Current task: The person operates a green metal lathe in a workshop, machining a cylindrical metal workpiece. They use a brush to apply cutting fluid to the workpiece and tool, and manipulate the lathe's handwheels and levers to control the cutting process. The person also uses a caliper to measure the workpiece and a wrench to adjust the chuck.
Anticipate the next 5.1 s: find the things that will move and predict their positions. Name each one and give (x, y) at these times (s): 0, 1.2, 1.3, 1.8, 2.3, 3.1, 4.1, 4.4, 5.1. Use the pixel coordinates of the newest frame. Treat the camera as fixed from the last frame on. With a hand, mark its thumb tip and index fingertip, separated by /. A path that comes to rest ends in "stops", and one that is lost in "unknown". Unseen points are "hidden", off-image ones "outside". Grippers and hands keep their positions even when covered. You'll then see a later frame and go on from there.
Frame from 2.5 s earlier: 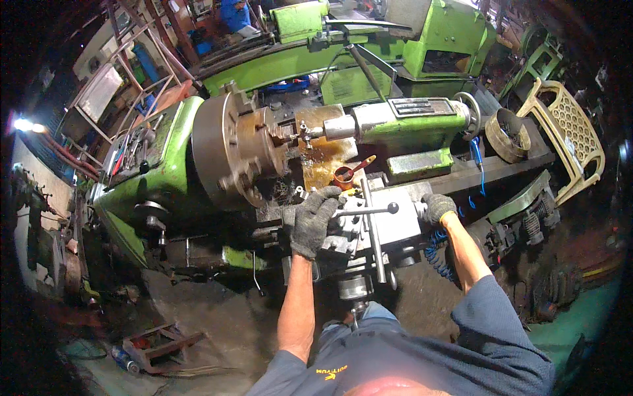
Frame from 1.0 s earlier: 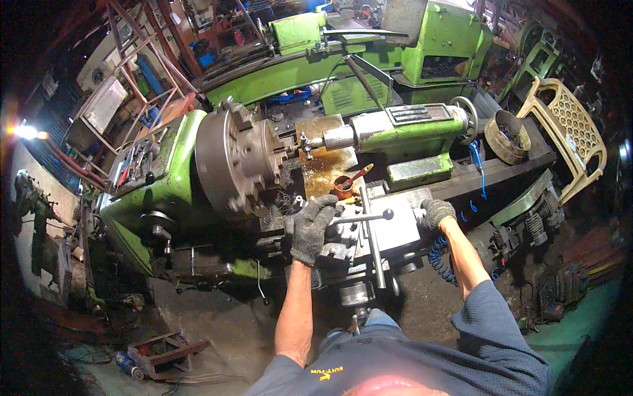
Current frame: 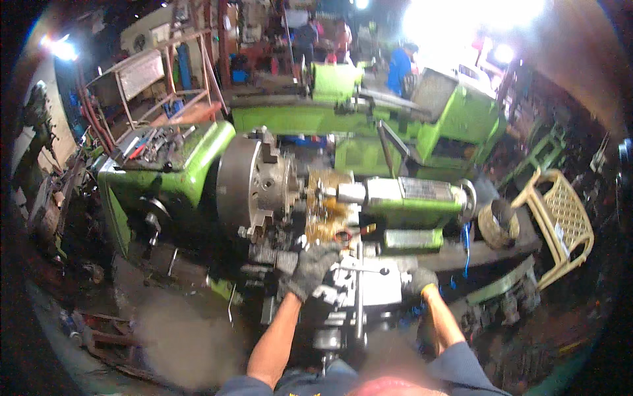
left hand: (336, 257)/(340, 251) (337, 256)/(343, 249) (338, 256)/(344, 249) (339, 256)/(344, 248) (338, 256)/(344, 249) (338, 257)/(342, 249) (393, 271)/(385, 259) (391, 266)/(373, 275) (383, 263)/(370, 275)
right hand: (404, 284)/(409, 274) (405, 282)/(411, 273) (406, 281)/(412, 273) (407, 282)/(412, 273) (406, 282)/(412, 272) (407, 283)/(413, 273) (439, 251)/(441, 242) (477, 206)/(484, 202) (468, 195)/(471, 191)

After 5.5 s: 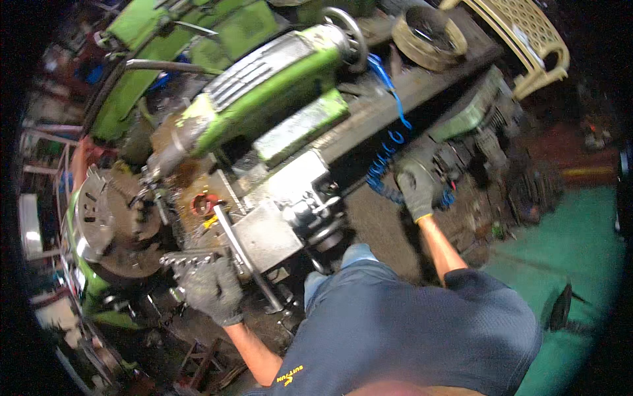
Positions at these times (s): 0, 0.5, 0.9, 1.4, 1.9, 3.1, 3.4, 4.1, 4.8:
left hand: (219, 261)/(220, 269) (242, 246)/(242, 242) (254, 268)/(251, 262) (254, 273)/(252, 263) (249, 276)/(248, 267) (257, 304)/(256, 289) (256, 290)/(255, 273) (261, 281)/(260, 264) (262, 283)/(262, 266)
right hand: (401, 177)/(408, 169) (485, 235)/(480, 235) (413, 71)/(411, 53) (378, 10)/(392, 16) (381, 18)/(390, 17) stops

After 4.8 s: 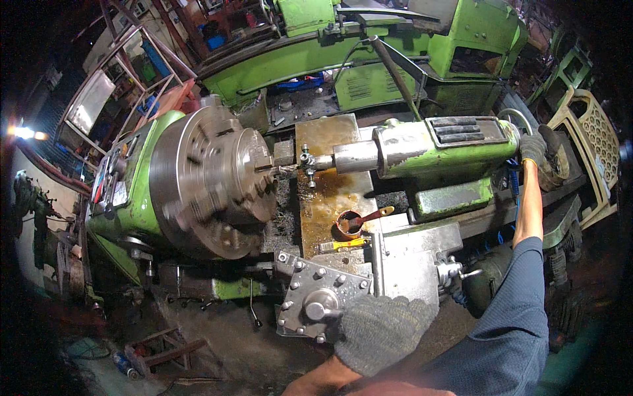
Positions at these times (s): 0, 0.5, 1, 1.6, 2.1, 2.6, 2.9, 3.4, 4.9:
blue air blow gun: (513, 176) (513, 176) (513, 176) (524, 174) (534, 185) (387, 173) (378, 167) (371, 170) (336, 162)
left hand: (414, 325)/(421, 308) (415, 324)/(423, 309) (404, 294)/(386, 310) (395, 285)/(382, 302) (401, 277)/(384, 291) (408, 269)/(387, 284) (408, 268)/(389, 287) (411, 274)/(390, 284) (401, 276)/(391, 286)
right hand: (526, 132)/(531, 132) (530, 132)/(534, 130) (513, 165)/(516, 157) (510, 186)/(510, 185) (509, 193)/(505, 169) (396, 187)/(396, 172) (387, 181)/(389, 167) (382, 184)/(385, 170) (344, 183)/(355, 180)

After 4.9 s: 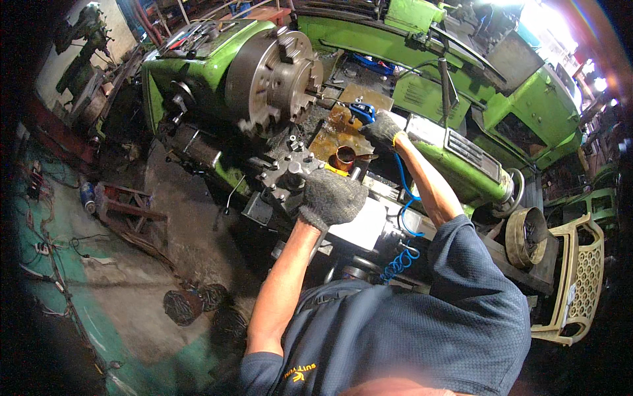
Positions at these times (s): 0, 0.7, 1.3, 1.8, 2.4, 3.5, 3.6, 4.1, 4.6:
blue air blow gun: (363, 113) (361, 113) (379, 130) (449, 203) (507, 222) (472, 211) stops
left hand: (360, 189)/(351, 193) (360, 191)/(351, 193) (358, 189)/(346, 194) (353, 193)/(341, 195) (341, 190)/(341, 191) (228, 198)/(221, 200) (235, 213)/(229, 211) (231, 199)/(228, 203) (226, 207)/(224, 209)
right hand: (360, 130)/(368, 134) (355, 130)/(364, 135) (378, 148)/(386, 139) (433, 211)/(443, 198) (492, 224)/(499, 223) (459, 267)/(472, 267) (441, 284)/(456, 282) (371, 322)/(386, 318) (383, 303)/(396, 299)

